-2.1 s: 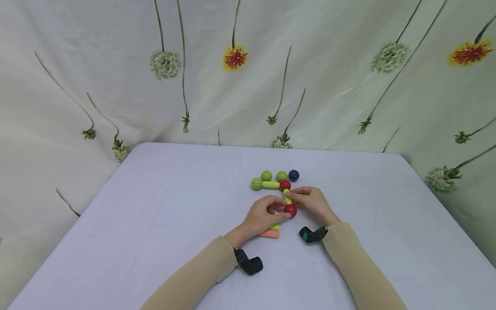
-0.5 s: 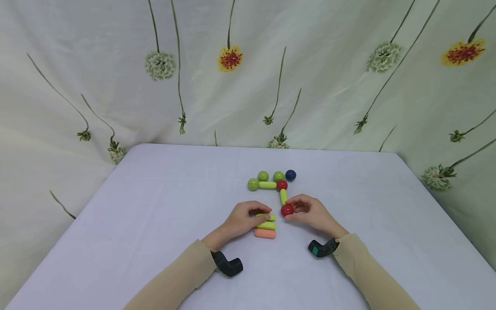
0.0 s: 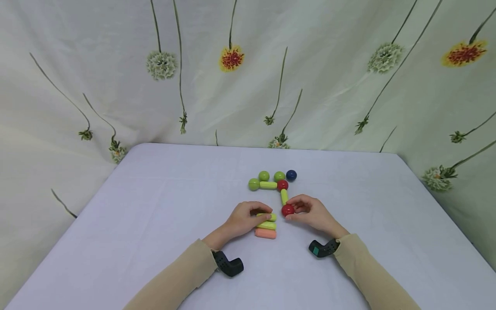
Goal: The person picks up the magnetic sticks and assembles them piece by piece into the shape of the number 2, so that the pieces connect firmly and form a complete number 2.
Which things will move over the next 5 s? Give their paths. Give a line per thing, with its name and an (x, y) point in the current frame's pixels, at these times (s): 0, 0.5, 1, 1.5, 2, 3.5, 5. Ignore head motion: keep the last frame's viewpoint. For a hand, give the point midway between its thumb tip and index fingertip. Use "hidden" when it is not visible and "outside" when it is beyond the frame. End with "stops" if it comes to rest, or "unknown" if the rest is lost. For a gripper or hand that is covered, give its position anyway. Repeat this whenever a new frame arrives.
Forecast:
left hand: (262, 213) (262, 210) (263, 206) (266, 205) (266, 206) (260, 196) (256, 172)

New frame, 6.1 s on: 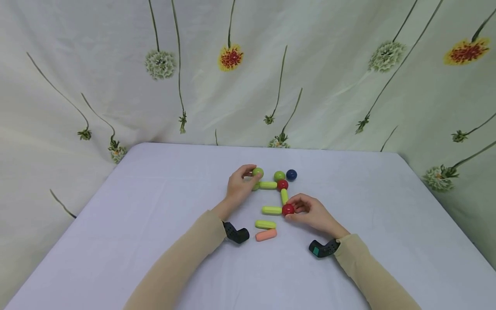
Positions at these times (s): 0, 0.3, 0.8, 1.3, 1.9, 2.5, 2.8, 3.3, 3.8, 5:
green magnetic ball: (258, 173) (258, 180) (256, 195) (252, 203) (252, 207) (253, 208) stops
left hand: (249, 170) (249, 177) (248, 193) (242, 202) (244, 205) stops

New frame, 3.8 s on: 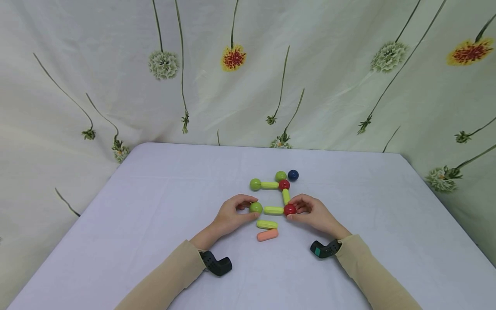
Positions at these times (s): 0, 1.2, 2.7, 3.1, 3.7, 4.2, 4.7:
right hand: (278, 210) (278, 209) (278, 206) (271, 203) (259, 218) (255, 226) (252, 230)

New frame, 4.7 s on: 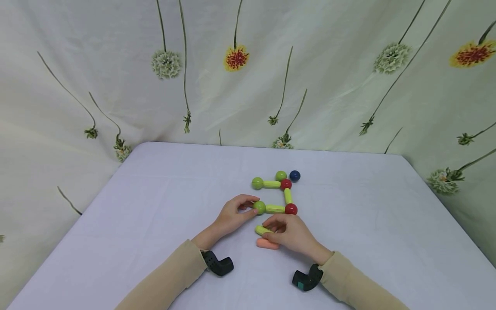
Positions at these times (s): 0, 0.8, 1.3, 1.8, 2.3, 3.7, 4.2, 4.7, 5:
yellow-green magnetic stick: (264, 232) (262, 231) (262, 226) (264, 225) (264, 224) stops
right hand: (253, 230) (252, 227) (253, 222) (255, 220) (255, 219) (256, 218) (256, 217) (255, 220) (254, 222)

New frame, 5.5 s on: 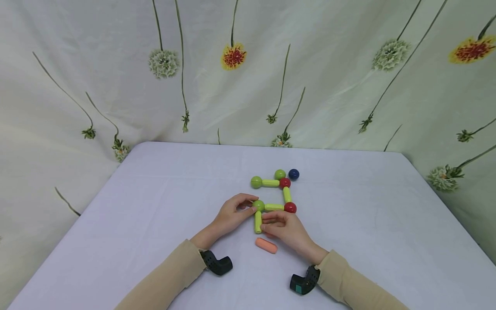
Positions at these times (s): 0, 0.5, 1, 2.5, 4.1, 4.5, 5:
right hand: (252, 222) (252, 222) (252, 222) (290, 179) (284, 171) stops

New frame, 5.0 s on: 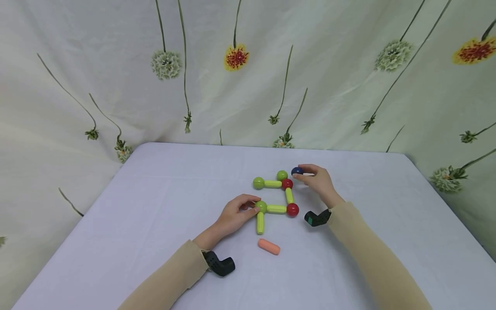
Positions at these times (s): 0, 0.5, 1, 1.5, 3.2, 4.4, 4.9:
dark blue magnetic ball: (297, 172) (289, 184) (279, 211) (272, 228) (265, 238) (260, 239) (259, 239)
right hand: (286, 171) (278, 182) (269, 209) (262, 227) (254, 237) stops

